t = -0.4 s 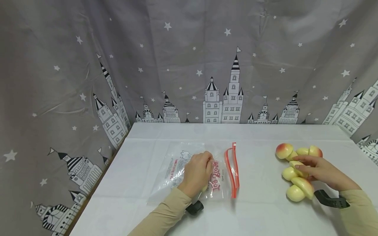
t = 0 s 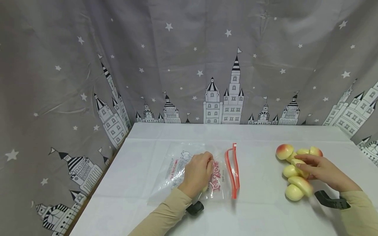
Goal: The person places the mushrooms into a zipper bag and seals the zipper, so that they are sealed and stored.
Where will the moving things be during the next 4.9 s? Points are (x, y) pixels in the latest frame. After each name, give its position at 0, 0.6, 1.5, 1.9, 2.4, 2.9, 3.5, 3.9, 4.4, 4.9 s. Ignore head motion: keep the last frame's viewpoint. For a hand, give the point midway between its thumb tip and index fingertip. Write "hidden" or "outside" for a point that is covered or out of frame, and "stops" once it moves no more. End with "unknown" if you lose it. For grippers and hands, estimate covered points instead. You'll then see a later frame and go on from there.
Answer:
yellow toy mushroom with reddish cap: (295, 169) (289, 161) (246, 159) (232, 164) (225, 167) (221, 168) (217, 171) (216, 175) (203, 167) (189, 155)
right hand: (288, 161) (283, 153) (237, 151) (224, 156) (217, 162) (214, 164) (213, 165) (213, 169) (209, 171) (205, 171)

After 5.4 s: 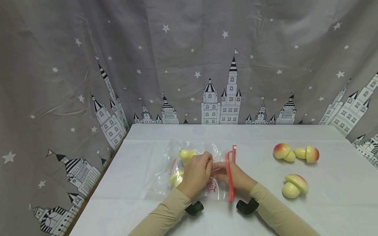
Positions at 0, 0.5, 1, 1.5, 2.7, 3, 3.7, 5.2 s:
yellow toy mushroom with reddish cap: (307, 154) (307, 154) (307, 154) (307, 154) (307, 145) (306, 143) (259, 143) (222, 169)
right hand: (204, 172) (225, 159) (283, 134) (306, 141) unknown

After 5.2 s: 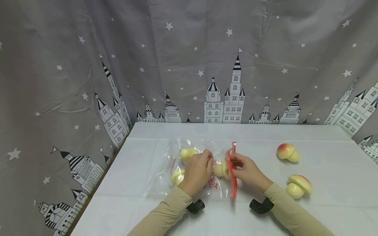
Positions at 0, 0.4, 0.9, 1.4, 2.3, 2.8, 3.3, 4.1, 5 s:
yellow toy mushroom with reddish cap: (224, 169) (222, 168) (218, 167) (214, 165) stops
right hand: (219, 166) (220, 166) (217, 167) (216, 167) (285, 131) (292, 138) (284, 145) stops

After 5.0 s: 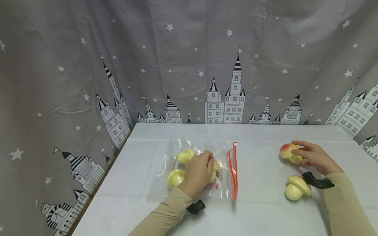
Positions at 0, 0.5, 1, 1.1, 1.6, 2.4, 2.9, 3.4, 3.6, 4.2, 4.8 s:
yellow toy mushroom with reddish cap: (291, 153) (282, 145) (256, 152) (250, 154) (236, 164) (224, 166) (222, 165) (216, 166) (215, 167) stops
right hand: (282, 147) (275, 140) (248, 146) (242, 150) (227, 159) (221, 162) (217, 166) (212, 172) (210, 174) (222, 166) (263, 150)

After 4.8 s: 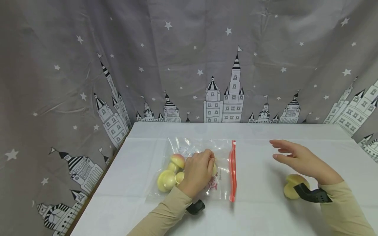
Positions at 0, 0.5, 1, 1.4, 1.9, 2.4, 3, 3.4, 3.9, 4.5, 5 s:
yellow toy mushroom with reddish cap: (295, 187) (295, 187) (292, 187) (286, 185) (278, 170) (249, 164) (228, 171) (222, 177) (221, 177) (216, 178) (213, 182)
right hand: (263, 149) (274, 168) (275, 176) (275, 176) (266, 162) (240, 157) (221, 165) (215, 171) (221, 169) (215, 175) (212, 178)

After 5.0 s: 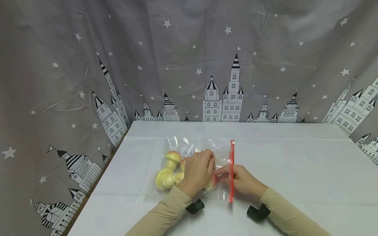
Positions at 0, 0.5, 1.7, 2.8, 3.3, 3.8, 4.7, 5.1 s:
left hand: (206, 159) (207, 160) (219, 171) (217, 147) stops
right hand: (211, 177) (214, 174) (232, 153) (222, 145) (222, 146) (222, 146) (224, 151) (226, 156)

